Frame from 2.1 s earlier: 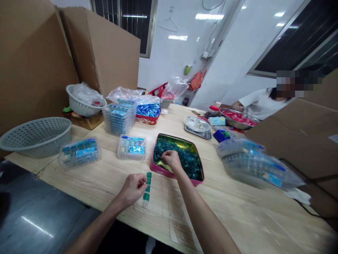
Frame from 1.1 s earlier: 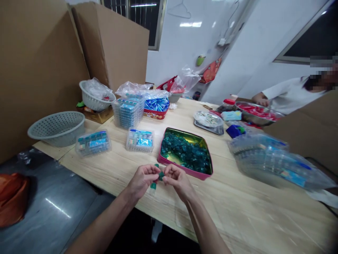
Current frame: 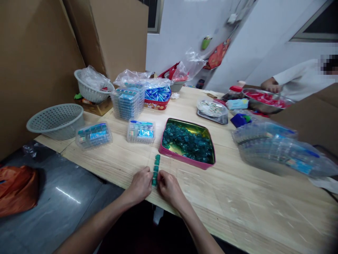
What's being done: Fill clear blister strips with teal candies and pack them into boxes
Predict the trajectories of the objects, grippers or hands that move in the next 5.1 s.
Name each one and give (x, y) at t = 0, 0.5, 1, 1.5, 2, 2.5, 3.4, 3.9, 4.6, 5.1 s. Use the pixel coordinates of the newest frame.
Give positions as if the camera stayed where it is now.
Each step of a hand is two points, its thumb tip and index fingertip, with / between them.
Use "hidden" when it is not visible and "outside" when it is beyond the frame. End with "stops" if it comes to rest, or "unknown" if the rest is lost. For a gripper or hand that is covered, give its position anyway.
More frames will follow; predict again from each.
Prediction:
clear blister strip: (156, 171) (154, 174) (153, 176) (142, 128) (142, 126) (102, 124) (93, 126) stops
clear blister strip: hidden hidden hidden hidden hidden hidden (193, 183) (189, 191) (167, 185) (167, 185)
teal square candy: (154, 182) (159, 184) (165, 187) (149, 124) (152, 123) (113, 118) hidden hidden hidden hidden
teal square candy: hidden hidden hidden hidden hidden hidden hidden hidden (179, 166) (172, 170)
left hand: (148, 179)/(153, 182) (154, 182)/(160, 165) (145, 186)/(145, 161) (129, 125)/(130, 122) (127, 126)/(129, 126) (88, 126)/(88, 122) (126, 148)/(122, 137) (191, 217)/(195, 196) (176, 167)/(178, 166) (171, 171)/(168, 172)
right hand: (162, 181)/(159, 183) (152, 204)/(148, 189) (166, 190)/(161, 183) (154, 121)/(156, 125) (152, 123)/(153, 121) (115, 118)/(116, 119) (142, 153)/(141, 146) (200, 150)/(197, 148) (180, 169)/(183, 171) (174, 174)/(177, 176)

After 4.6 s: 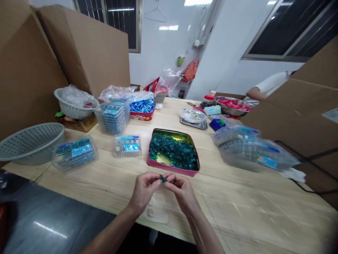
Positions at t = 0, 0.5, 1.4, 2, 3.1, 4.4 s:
clear blister strip: (156, 202) (156, 202) (156, 202) (150, 199) (150, 194) (150, 194)
teal square candy: (163, 179) (158, 184) (153, 183) (151, 177) hidden (149, 174)
left hand: (161, 181)/(163, 179) (156, 185)/(155, 186) (147, 183)/(152, 184) (147, 177)/(152, 175) (153, 180)/(153, 176) (146, 185)/(150, 184)
right hand: (164, 182)/(168, 183) (160, 188)/(163, 190) (157, 181)/(157, 181) (157, 176)/(150, 175) (153, 176)/(157, 175) (158, 153)/(157, 153)

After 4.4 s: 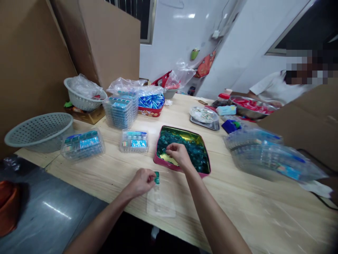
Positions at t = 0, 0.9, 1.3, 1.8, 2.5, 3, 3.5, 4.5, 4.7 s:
teal square candy: hidden (165, 186) (163, 192) (162, 194) (162, 206) (159, 188) (160, 187) (161, 190) (161, 190)
left hand: (153, 184)/(156, 183) (164, 187)/(161, 187) (161, 191)/(160, 192) (159, 192)/(159, 192) (158, 205)/(160, 204) (153, 188)/(158, 190) (155, 187)/(159, 190) (158, 190)/(158, 189) (155, 196)/(158, 196)
right hand: (166, 152)/(166, 152) (166, 188)/(168, 189) (162, 197)/(164, 189) (159, 201)/(163, 194) (161, 204)/(166, 202) (164, 186)/(162, 186) (167, 158)/(163, 160) (159, 192)/(162, 191) (161, 198)/(161, 198)

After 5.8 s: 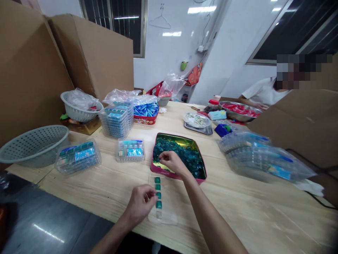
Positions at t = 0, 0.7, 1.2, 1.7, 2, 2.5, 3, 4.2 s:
clear blister strip: (160, 198) (160, 198) (160, 198) (158, 198) (159, 198) (156, 206) (150, 194) (118, 139)
teal square candy: (157, 180) (157, 180) (157, 180) (157, 180) (157, 180) (157, 180) (132, 188) (99, 138)
teal square candy: (158, 187) (158, 187) (158, 187) (158, 187) (158, 187) (158, 187) (140, 191) (107, 136)
teal square candy: (158, 195) (158, 195) (158, 195) (158, 195) (158, 195) (158, 195) (148, 193) (113, 135)
teal square candy: (158, 205) (158, 205) (158, 205) (158, 205) (158, 205) (158, 205) (154, 198) (114, 133)
teal square candy: hidden (161, 201) (161, 216) (159, 216) (159, 215) (163, 206) (166, 196) (126, 132)
left hand: (155, 197)/(157, 198) (161, 201)/(158, 195) (160, 214)/(160, 214) (155, 212)/(160, 219) (156, 216)/(160, 221) (146, 203)/(150, 202) (134, 192)/(137, 181) (101, 138)/(101, 136)
right hand: (160, 162)/(158, 162) (165, 200)/(162, 195) (163, 218)/(165, 215) (165, 217)/(160, 218) (165, 217)/(159, 223) (156, 241)/(151, 225) unknown

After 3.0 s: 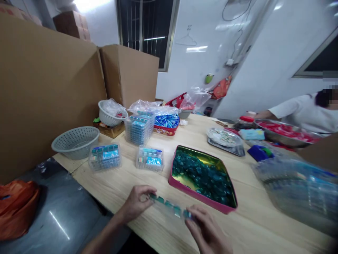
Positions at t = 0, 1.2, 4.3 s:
clear blister strip: (169, 207) (140, 145) (119, 154)
teal square candy: (153, 196) (128, 142) (103, 157)
teal square candy: (160, 200) (132, 141) (108, 154)
teal square candy: (168, 205) (137, 140) (114, 151)
teal square candy: (177, 211) (140, 140) (117, 147)
teal square candy: (187, 214) (149, 140) (131, 147)
left hand: (153, 201)/(157, 190) (127, 142)/(126, 140) (115, 171)/(121, 141)

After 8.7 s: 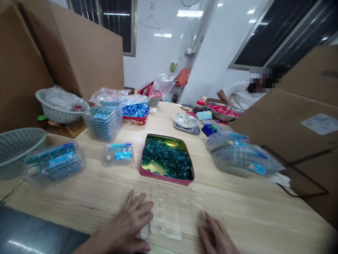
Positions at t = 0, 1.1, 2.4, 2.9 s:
clear blister strip: (141, 212) (136, 218) (136, 218) (132, 212)
teal square candy: hidden (162, 179) (138, 186) (137, 184)
left hand: outside/(155, 222) (157, 183)/(159, 181) (132, 186)/(137, 185) (136, 187)/(139, 186)
right hand: (202, 226)/(202, 213) (164, 181)/(164, 178) (143, 182)/(139, 183) (143, 183)/(137, 186)

